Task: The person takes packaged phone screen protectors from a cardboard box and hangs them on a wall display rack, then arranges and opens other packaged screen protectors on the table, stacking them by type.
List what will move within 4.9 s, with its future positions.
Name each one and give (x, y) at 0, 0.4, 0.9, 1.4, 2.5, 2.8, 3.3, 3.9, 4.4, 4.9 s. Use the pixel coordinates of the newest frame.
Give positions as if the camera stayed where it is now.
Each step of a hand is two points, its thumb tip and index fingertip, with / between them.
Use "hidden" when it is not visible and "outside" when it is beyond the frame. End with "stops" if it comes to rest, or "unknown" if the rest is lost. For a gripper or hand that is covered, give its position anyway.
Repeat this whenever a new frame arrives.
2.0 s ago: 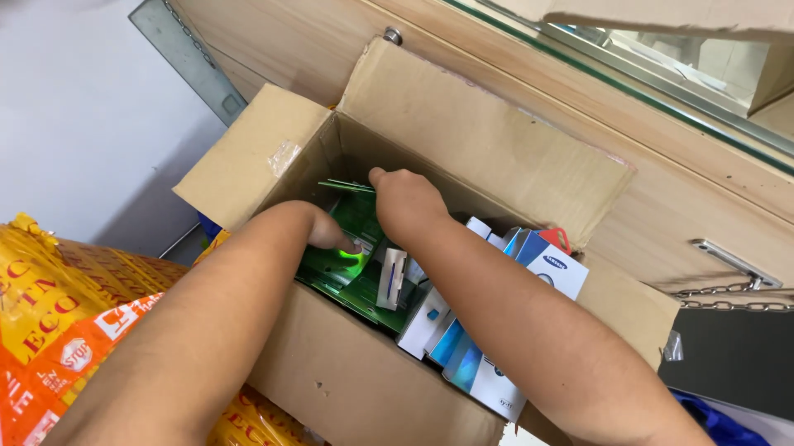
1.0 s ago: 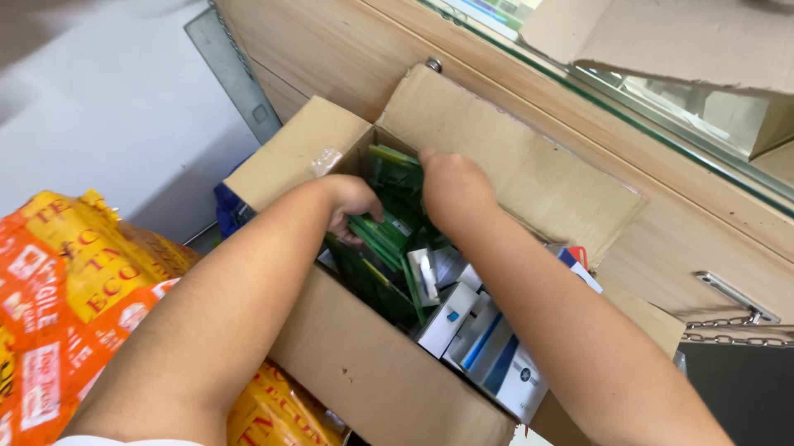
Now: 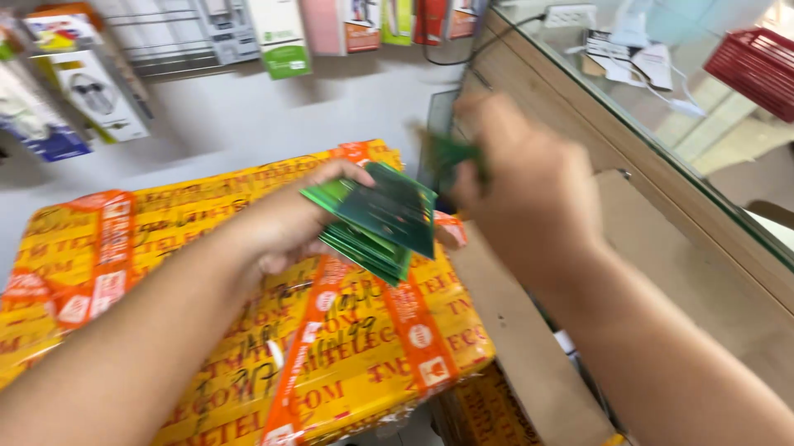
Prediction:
stack of green screen protector packs: (378, 223) (287, 257) (286, 206) (280, 210) (325, 226) (355, 220) stops
green Mobius screen protector pack: hidden hidden hidden hidden hidden hidden (521, 277) (585, 164) (330, 168) (184, 271)
green Mobius screen protector pack: hidden hidden hidden hidden hidden hidden (555, 294) (657, 194) (411, 166) (180, 286)
left hand: (365, 185)/(372, 180) (255, 220)/(282, 220) (274, 211)/(241, 167) (287, 235)/(230, 167) (343, 201)/(294, 141) (540, 277)/(533, 234) (536, 285)/(523, 282) (560, 231)/(582, 138) (338, 241)/(314, 151) (214, 334)/(174, 259)
right hand: (465, 170)/(465, 122) (312, 298)/(273, 217) (305, 221)/(311, 169) (273, 225)/(320, 141) (508, 201)/(511, 193) (526, 257)/(536, 221) (529, 265)/(529, 256) (601, 149)/(605, 114) (547, 293)/(531, 279) (542, 183)/(518, 155)

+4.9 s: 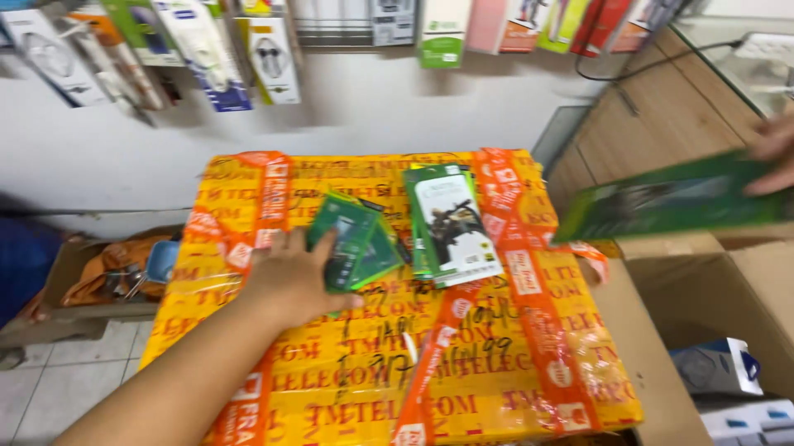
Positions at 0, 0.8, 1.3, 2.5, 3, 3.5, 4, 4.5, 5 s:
stack of green screen protector packs: (452, 223) (444, 221) (431, 225) (447, 193) stops
green Mobius screen protector pack: (664, 202) (349, 235) (345, 243) (345, 243) (351, 245) (312, 205) (336, 233) (333, 233) (347, 228)
green Mobius screen protector pack: (341, 238) (320, 213) stops
green Mobius screen protector pack: (378, 254) (322, 232) stops
left hand: (357, 302)/(328, 225) (349, 314)/(328, 228) (349, 309)/(326, 233) (346, 311)/(329, 237) (339, 309)/(326, 228) (270, 242)/(281, 206) (341, 277)/(335, 184) (337, 279)/(351, 202) (348, 275)/(361, 198)
right hand: (727, 226)/(707, 191) (412, 189)/(412, 157) (400, 201)/(410, 163) (406, 184)/(431, 145) (376, 224)/(382, 186) (393, 193)/(418, 210) (372, 241)/(373, 178) (404, 260)/(380, 205) (388, 244)/(384, 238)

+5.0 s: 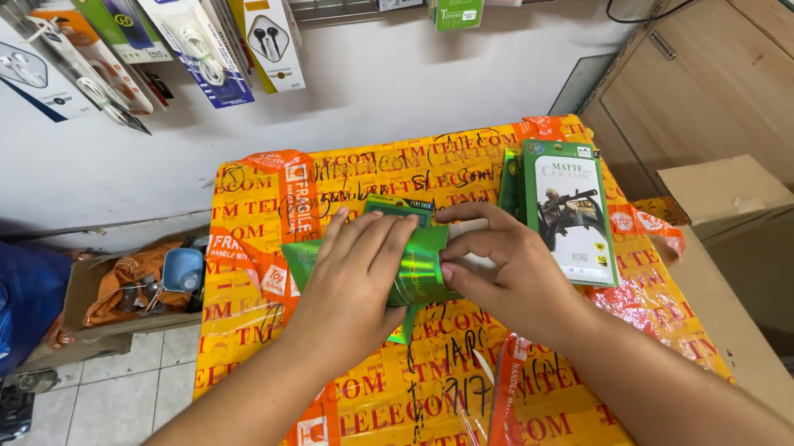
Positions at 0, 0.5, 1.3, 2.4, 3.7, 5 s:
green Mobius screen protector pack: (403, 264) (410, 261) (398, 277) (293, 216) stops
green Mobius screen protector pack: (399, 316) (399, 316) hidden (432, 251) (398, 281) (430, 269)
tan-backed screen protector: hidden hidden (476, 272) (294, 231) stops
left hand: (401, 310)/(413, 221) (403, 309)/(413, 216) (405, 269)/(394, 202) (281, 212)/(269, 189) (429, 342)/(406, 212) (434, 312)/(409, 227)
right hand: (449, 272)/(442, 264) (445, 277)/(446, 266) (544, 210)/(545, 190) (418, 334)/(396, 266) (463, 338)/(456, 253) (487, 235)/(484, 230)

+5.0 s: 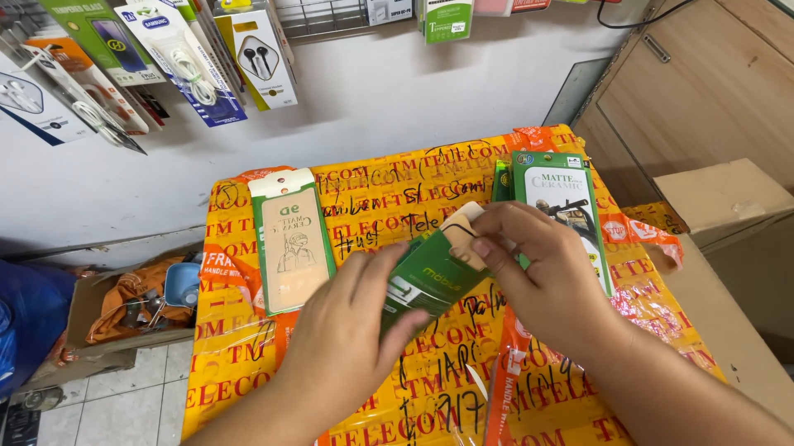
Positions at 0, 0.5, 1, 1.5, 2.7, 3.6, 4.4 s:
green Mobius screen protector pack: (422, 282) (408, 286) (365, 270) (275, 234) (258, 246) stops
green Mobius screen protector pack: (354, 313) (354, 313) (354, 313) (354, 313) (393, 287) (398, 257) (404, 251)
tan-backed screen protector with wipes: (464, 235) (633, 187) (369, 291) (282, 247) (262, 261) stops
left hand: (427, 325)/(398, 242) (386, 293)/(383, 267) (372, 261)/(372, 242) (279, 219)/(252, 195) (340, 235)/(345, 231) (390, 328)/(362, 200) (384, 307)/(396, 229)
right hand: (478, 246)/(475, 241) (701, 157)/(692, 160) (411, 257)/(410, 219) (327, 324)/(303, 274) (421, 328)/(411, 320) (468, 267)/(468, 246) (477, 248)/(473, 230)

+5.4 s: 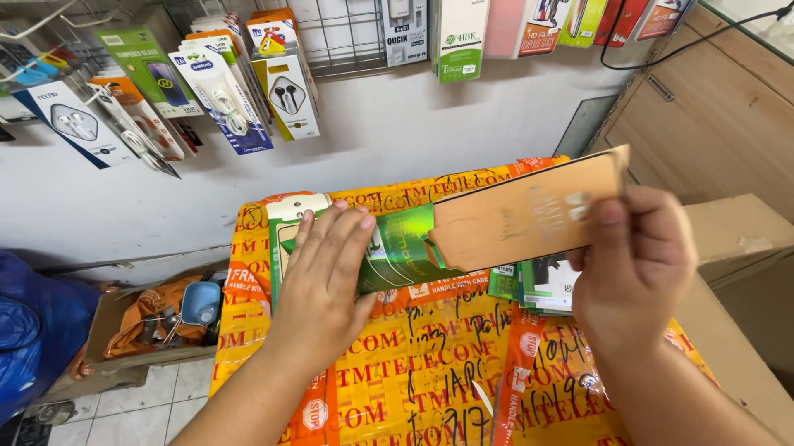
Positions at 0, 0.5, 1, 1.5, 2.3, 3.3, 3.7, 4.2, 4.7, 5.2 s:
green Mobius screen protector pack: (391, 250) (405, 303) (313, 259) (305, 270) (294, 258) stops
green and white Matte Ceramic pack: hidden hidden hidden (540, 252) (451, 273) (314, 302) (332, 294) (384, 296) (381, 315) (365, 310)
green Mobius screen protector pack: hidden hidden hidden hidden (469, 350) (439, 292) stops
tan-backed screen protector: (527, 213) (422, 313) (313, 262) (302, 279) (301, 272) stops
tan-backed screen protector: hidden hidden hidden hidden hidden hidden (353, 277) (417, 259) (579, 213) (344, 312)
left hand: (373, 293)/(368, 219) (402, 283)/(394, 264) (302, 251)/(288, 235) (288, 274)/(263, 256) (444, 326)/(415, 266) (410, 336)/(388, 245) (409, 323)/(390, 248) (431, 338)/(401, 239) (392, 286)/(380, 251) (385, 273)/(369, 242)
right hand: (616, 198)/(608, 208) (475, 247)/(472, 232) (382, 343)/(381, 271) (385, 371)/(360, 296) (444, 319)/(460, 210) (422, 361)/(448, 318) (436, 326)/(429, 299) (472, 270)/(466, 267) (631, 181)/(621, 185) (414, 279)/(424, 255)

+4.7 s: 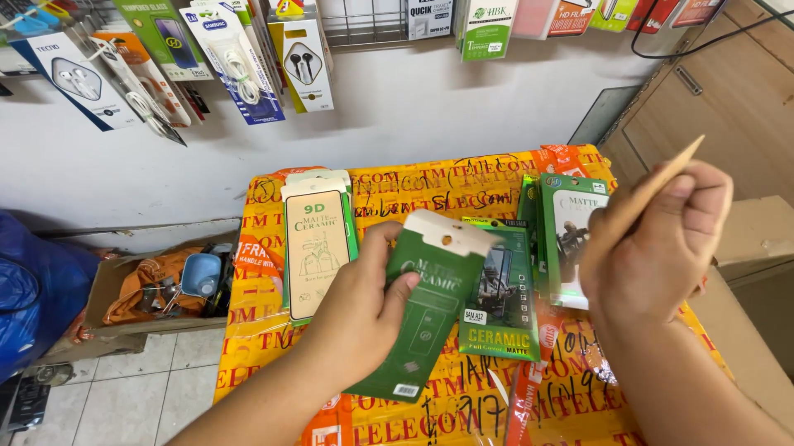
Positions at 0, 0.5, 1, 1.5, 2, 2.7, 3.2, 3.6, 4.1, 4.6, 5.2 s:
green and white Matte Ceramic pack: (422, 307) (405, 301) (326, 269) (311, 264) (327, 266) stops
green Mobius screen protector pack: (499, 289) (499, 289) (499, 289) (499, 289) (499, 289) (496, 291) (479, 280) (421, 316) (415, 319) (472, 300) (455, 319)
tan-backed screen protector: (639, 208) (401, 306) (318, 272) (306, 266) (323, 266) stops
tan-backed screen protector: hidden hidden hidden hidden hidden hidden hidden hidden hidden (466, 319) (538, 268)
left hand: (414, 274)/(402, 237) (406, 260)/(389, 227) (329, 237)/(314, 216) (305, 245)/(280, 232) (364, 248)/(342, 200) (462, 423)/(484, 351) (498, 358)/(466, 256) (450, 333)/(455, 251) (450, 352)/(478, 292) (462, 418)/(468, 263) (470, 409)/(488, 288)
right hand: (679, 177)/(667, 181) (435, 268)/(449, 243) (397, 331)/(356, 313) (381, 345)/(347, 320) (438, 306)/(439, 233) (483, 285)/(495, 208) (502, 235)/(503, 208) (467, 292)/(455, 219) (495, 267)/(490, 234) (490, 328)/(469, 303) (623, 222)/(612, 228)

